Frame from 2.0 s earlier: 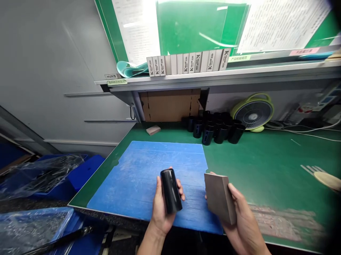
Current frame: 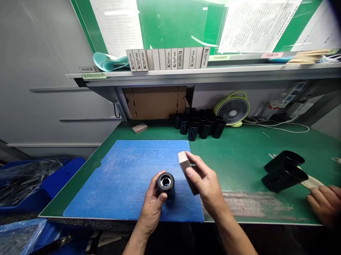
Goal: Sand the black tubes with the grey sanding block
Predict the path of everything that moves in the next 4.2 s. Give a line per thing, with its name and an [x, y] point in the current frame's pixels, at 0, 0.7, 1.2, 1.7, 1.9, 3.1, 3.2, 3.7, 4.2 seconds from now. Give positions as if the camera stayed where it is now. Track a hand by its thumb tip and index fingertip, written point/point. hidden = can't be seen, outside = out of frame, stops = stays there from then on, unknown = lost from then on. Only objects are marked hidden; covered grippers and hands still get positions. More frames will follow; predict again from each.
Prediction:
glossy black tube: [166, 186] [171, 194] [168, 194] [165, 192] [164, 191] outside outside outside outside
grey sanding block: [189, 172] [203, 183] [187, 189] [166, 196] [189, 166] hidden hidden [158, 186] [158, 186]
black air blow gun: [53, 245] [53, 245] [53, 245] [53, 245] [53, 245] outside outside outside outside
left hand: [164, 191]/[162, 173] [179, 202]/[173, 180] [177, 201]/[173, 181] unknown
right hand: [184, 169]/[183, 153] [200, 191]/[201, 167] [175, 208]/[167, 176] [175, 202]/[167, 174] [183, 174]/[183, 155] outside outside outside outside

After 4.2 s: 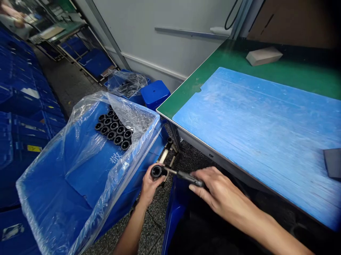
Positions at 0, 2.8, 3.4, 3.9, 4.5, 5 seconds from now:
glossy black tube: [157, 172] outside hidden hidden outside outside
grey sanding block: [333, 164] hidden hidden outside hidden hidden
left hand: [165, 175]/[161, 165] outside outside outside outside outside

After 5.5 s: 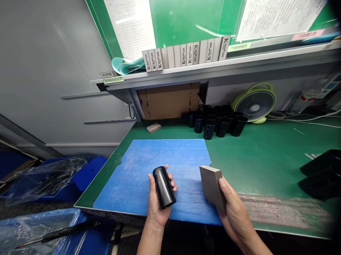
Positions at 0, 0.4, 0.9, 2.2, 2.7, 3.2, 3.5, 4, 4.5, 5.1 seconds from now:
glossy black tube: [164, 187] [164, 189] hidden hidden [171, 189] [175, 197] [171, 191] [171, 187] [170, 188] [173, 192]
grey sanding block: [213, 188] [201, 199] [169, 194] [177, 212] [180, 220] [171, 153] [196, 151] [186, 214] [210, 241] [172, 157]
right hand: [219, 180]/[210, 169] [202, 208]/[202, 181] [169, 199]/[168, 174] [174, 221]/[175, 191] [174, 207]/[174, 181] [170, 164]/[174, 148] [201, 142]/[194, 138] [181, 213]/[177, 188] [210, 251]/[206, 220] [169, 168]/[171, 150]

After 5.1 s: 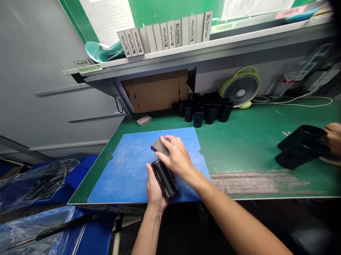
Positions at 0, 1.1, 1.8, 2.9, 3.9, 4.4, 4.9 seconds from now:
glossy black tube: [164, 179] [158, 176] [159, 172] [158, 177] [161, 174] hidden outside
grey sanding block: [160, 147] [169, 163] [171, 174] [201, 175] [179, 165] hidden hidden
left hand: [151, 166]/[166, 165] [172, 175]/[164, 165] [173, 177]/[166, 165] [163, 181]/[156, 166] [164, 184]/[165, 165] unknown
right hand: [158, 157]/[159, 140] [168, 172]/[167, 148] [173, 184]/[171, 160] [201, 181]/[199, 163] [181, 176]/[176, 155] unknown

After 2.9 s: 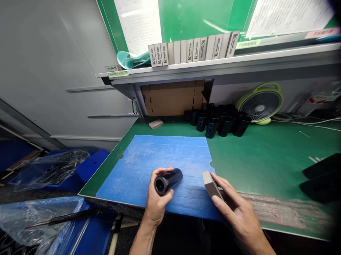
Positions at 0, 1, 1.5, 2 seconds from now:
glossy black tube: [168, 182] [171, 180] outside outside
grey sanding block: [213, 189] [192, 174] hidden hidden
left hand: [173, 188]/[167, 171] [174, 191]/[176, 171] outside outside
right hand: [213, 196]/[212, 175] [192, 186]/[189, 163] unknown

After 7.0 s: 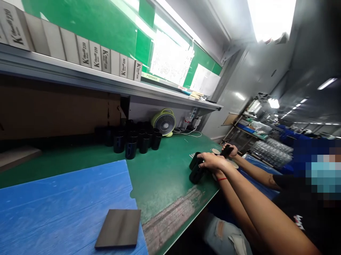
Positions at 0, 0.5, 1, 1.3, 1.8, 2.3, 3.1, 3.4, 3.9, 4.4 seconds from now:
grey sanding block: [119, 228] [119, 228] [119, 228] [119, 228] [121, 227] [119, 242] [110, 253] outside outside outside
glossy black tube: [197, 173] [104, 180] [67, 219] outside outside outside outside outside outside outside
glossy black tube: [195, 161] [107, 160] [75, 180] stops
right hand: [198, 164]/[199, 161] [121, 166]/[115, 169] [102, 184]/[82, 181] [110, 229]/[105, 214] [117, 244]/[120, 208] [131, 222]/[123, 208] [123, 231]/[107, 226] [120, 232]/[103, 232] [121, 240]/[106, 235] outside/[118, 218]

